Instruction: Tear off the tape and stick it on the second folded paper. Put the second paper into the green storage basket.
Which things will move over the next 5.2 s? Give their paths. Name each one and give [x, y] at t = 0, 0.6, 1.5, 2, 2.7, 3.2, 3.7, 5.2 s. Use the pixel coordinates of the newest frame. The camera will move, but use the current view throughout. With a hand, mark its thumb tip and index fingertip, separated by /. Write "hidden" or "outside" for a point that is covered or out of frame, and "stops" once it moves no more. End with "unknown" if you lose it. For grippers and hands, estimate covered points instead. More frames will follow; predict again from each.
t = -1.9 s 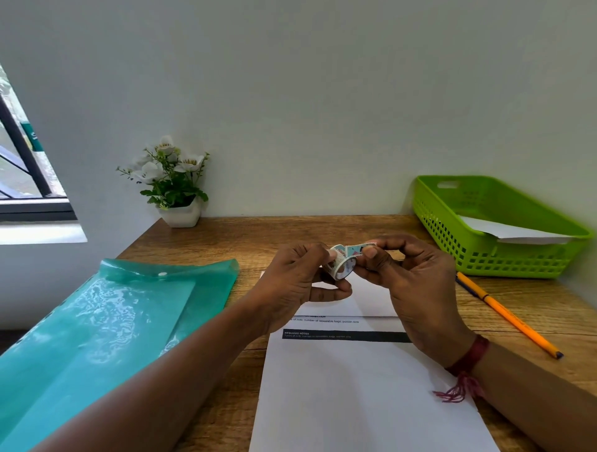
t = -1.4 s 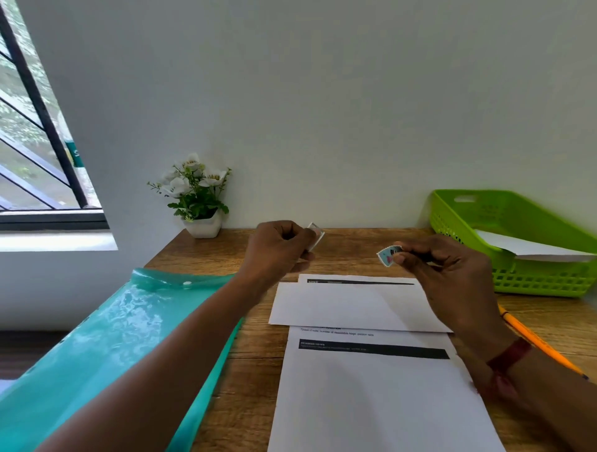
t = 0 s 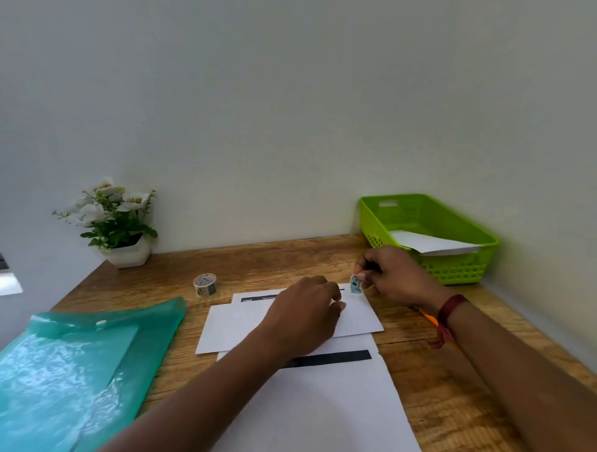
small teal piece of tape: [355, 284] [357, 294] [354, 296] [356, 298] [347, 299] [347, 299] [347, 299] hidden
white folded paper envelope: [280, 322] [280, 322] [280, 322] [280, 322] [280, 322] [290, 318] [279, 330] [447, 212]
left hand: [346, 299]/[343, 291] [351, 308]/[352, 287] [350, 310]/[357, 289] [349, 310]/[354, 296] [322, 287]/[330, 275] [243, 308]/[236, 292] [255, 297]/[236, 322] [428, 205]/[415, 215]
right hand: [363, 275]/[359, 278] [359, 286]/[354, 286] [357, 286]/[350, 285] [376, 289]/[355, 294] [364, 279]/[347, 290] [263, 365]/[276, 344] [273, 363]/[276, 352] [477, 207]/[471, 219]

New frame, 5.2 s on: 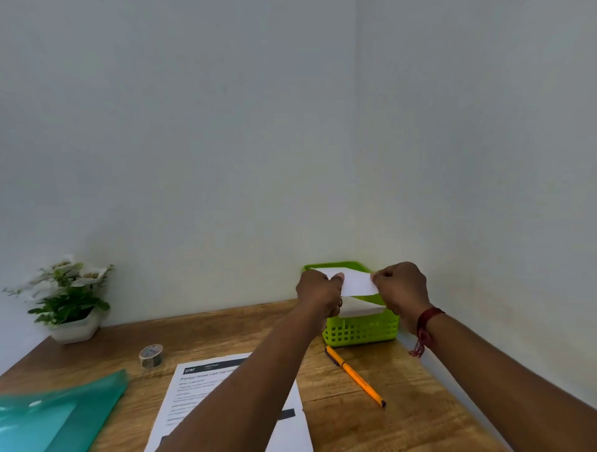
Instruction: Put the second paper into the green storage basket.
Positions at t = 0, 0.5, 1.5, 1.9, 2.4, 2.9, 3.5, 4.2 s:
white folded paper envelope: [353, 281] [354, 297] [350, 305] stops
printed paper sheet: [210, 396] [210, 396] [210, 396] [210, 396] [202, 408] [199, 411] [202, 419] [195, 428]
left hand: [340, 276]/[330, 284] [338, 287]/[327, 299] [204, 351]/[212, 348] [214, 388]/[209, 345] [216, 390]/[209, 342] [205, 375]/[199, 325] [189, 370]/[204, 358] [216, 399]/[221, 363]
right hand: [375, 276]/[372, 286] [368, 285]/[377, 300] [254, 357]/[256, 343] [236, 385]/[247, 340] [235, 384]/[244, 337] [243, 371]/[248, 324] [260, 359]/[246, 356] [216, 401]/[224, 361]

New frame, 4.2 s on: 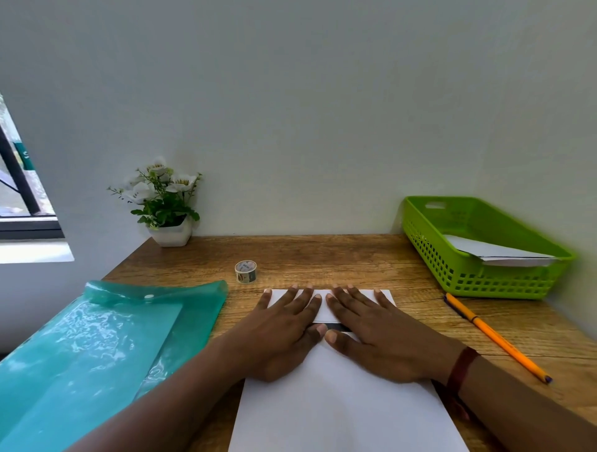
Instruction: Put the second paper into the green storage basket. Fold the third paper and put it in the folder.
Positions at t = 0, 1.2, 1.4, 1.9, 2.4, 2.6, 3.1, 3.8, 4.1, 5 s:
printed paper sheet: [338, 373] [337, 360] [336, 352] [330, 331] [329, 332] [329, 332] [326, 333] [330, 331] stops
left hand: [323, 329]/[323, 292] [309, 311]/[296, 264] [301, 298]/[294, 260] [289, 287]/[291, 282] [305, 310]/[304, 288] [318, 324]/[313, 286] [324, 325]/[321, 288] [312, 312]/[304, 280] [313, 312]/[304, 270] [318, 313]/[309, 271]
right hand: [332, 334]/[326, 290] [356, 305]/[350, 268] [366, 293]/[358, 273] [367, 285]/[360, 278] [353, 315]/[345, 287] [345, 325]/[341, 288] [322, 335]/[323, 289] [351, 315]/[344, 286] [351, 313]/[346, 280] [350, 314]/[347, 268]

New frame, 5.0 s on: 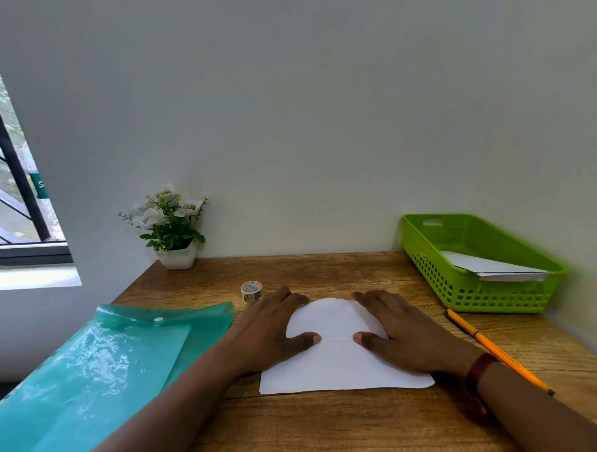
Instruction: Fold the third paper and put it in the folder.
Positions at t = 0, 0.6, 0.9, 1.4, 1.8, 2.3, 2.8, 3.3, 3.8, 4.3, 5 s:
printed paper sheet: [338, 346] [333, 331] [333, 325] stops
teal plastic folder: [112, 371] [112, 371] [112, 371] [112, 371] [112, 371] [112, 371] [112, 371] [112, 371] [112, 371] [112, 371] [74, 418]
left hand: [323, 332]/[313, 290] [313, 328]/[303, 267] [300, 315]/[297, 275] [297, 315]/[308, 301] [323, 349]/[319, 308] [332, 351]/[328, 310] [326, 347]/[308, 305] [317, 322]/[297, 281] [210, 324]/[196, 280] [128, 337]/[114, 302] [81, 328]/[69, 323]
right hand: [354, 332]/[350, 286] [359, 323]/[355, 274] [367, 310]/[359, 279] [367, 315]/[354, 305] [344, 354]/[341, 307] [330, 354]/[331, 309] [347, 340]/[353, 302] [341, 321]/[347, 283] [282, 324]/[287, 281] [165, 386]/[174, 332] [169, 308]/[171, 309]

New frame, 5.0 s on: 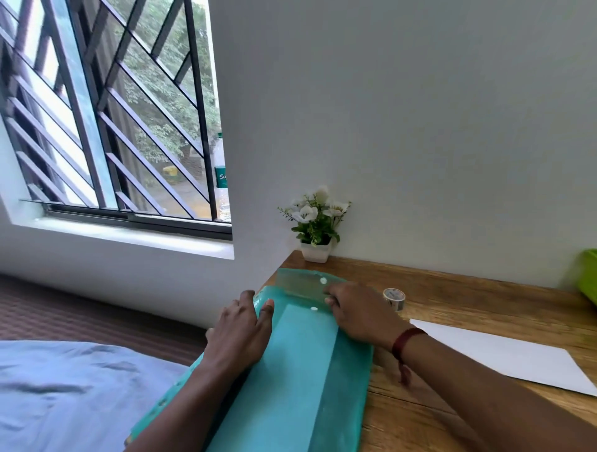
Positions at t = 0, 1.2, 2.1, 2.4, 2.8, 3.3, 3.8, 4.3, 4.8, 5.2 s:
white envelope with yellow flap strip: [285, 377] [295, 342] [362, 225] [415, 227] [454, 298] [448, 311] [471, 297] [472, 305] [474, 297] [470, 292]
teal plastic folder: [280, 368] [287, 346] [319, 347] stops
left hand: [268, 297]/[254, 291] [269, 294]/[257, 295] [278, 303]/[260, 286] [368, 276]/[341, 231] [518, 350]/[497, 255] [479, 346]/[483, 278] [522, 337]/[508, 268] [522, 365]/[511, 264] [470, 336]/[494, 258] [450, 324]/[452, 247]
right hand: [328, 297]/[325, 298] [318, 282]/[322, 280] [412, 159]/[414, 159] [494, 181]/[492, 184] [549, 271]/[544, 274] [529, 360]/[528, 303] [560, 307]/[553, 312] [538, 331]/[535, 313] [561, 302]/[576, 292] [581, 291]/[580, 285]

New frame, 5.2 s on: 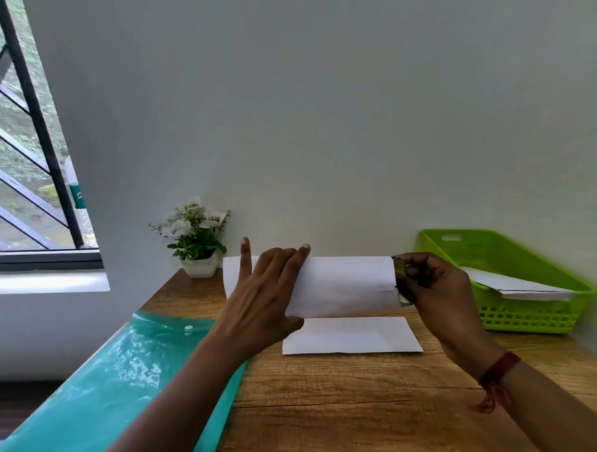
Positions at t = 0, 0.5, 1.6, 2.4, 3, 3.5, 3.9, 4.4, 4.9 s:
printed paper sheet: [351, 336] [334, 337] [387, 322] [370, 277] hidden hidden hidden hidden hidden
white envelope with yellow flap strip: [312, 286] [255, 277] [257, 295] [273, 294] [313, 306] [366, 356] [364, 357] [371, 364] [360, 307]
left hand: [306, 319]/[300, 246] [270, 303]/[254, 245] [262, 327]/[272, 249] [291, 324]/[278, 251] [351, 328]/[321, 253] [352, 267]/[341, 255] [347, 249]/[348, 249] [348, 253]/[341, 252] [266, 247]/[259, 233]
right hand: [395, 269]/[393, 264] [341, 343]/[339, 311] [385, 295]/[377, 291] [396, 278]/[380, 275] [382, 288]/[382, 278] [383, 266]/[381, 252] [368, 255]/[375, 250] [383, 256]/[389, 241] [404, 306]/[402, 292]

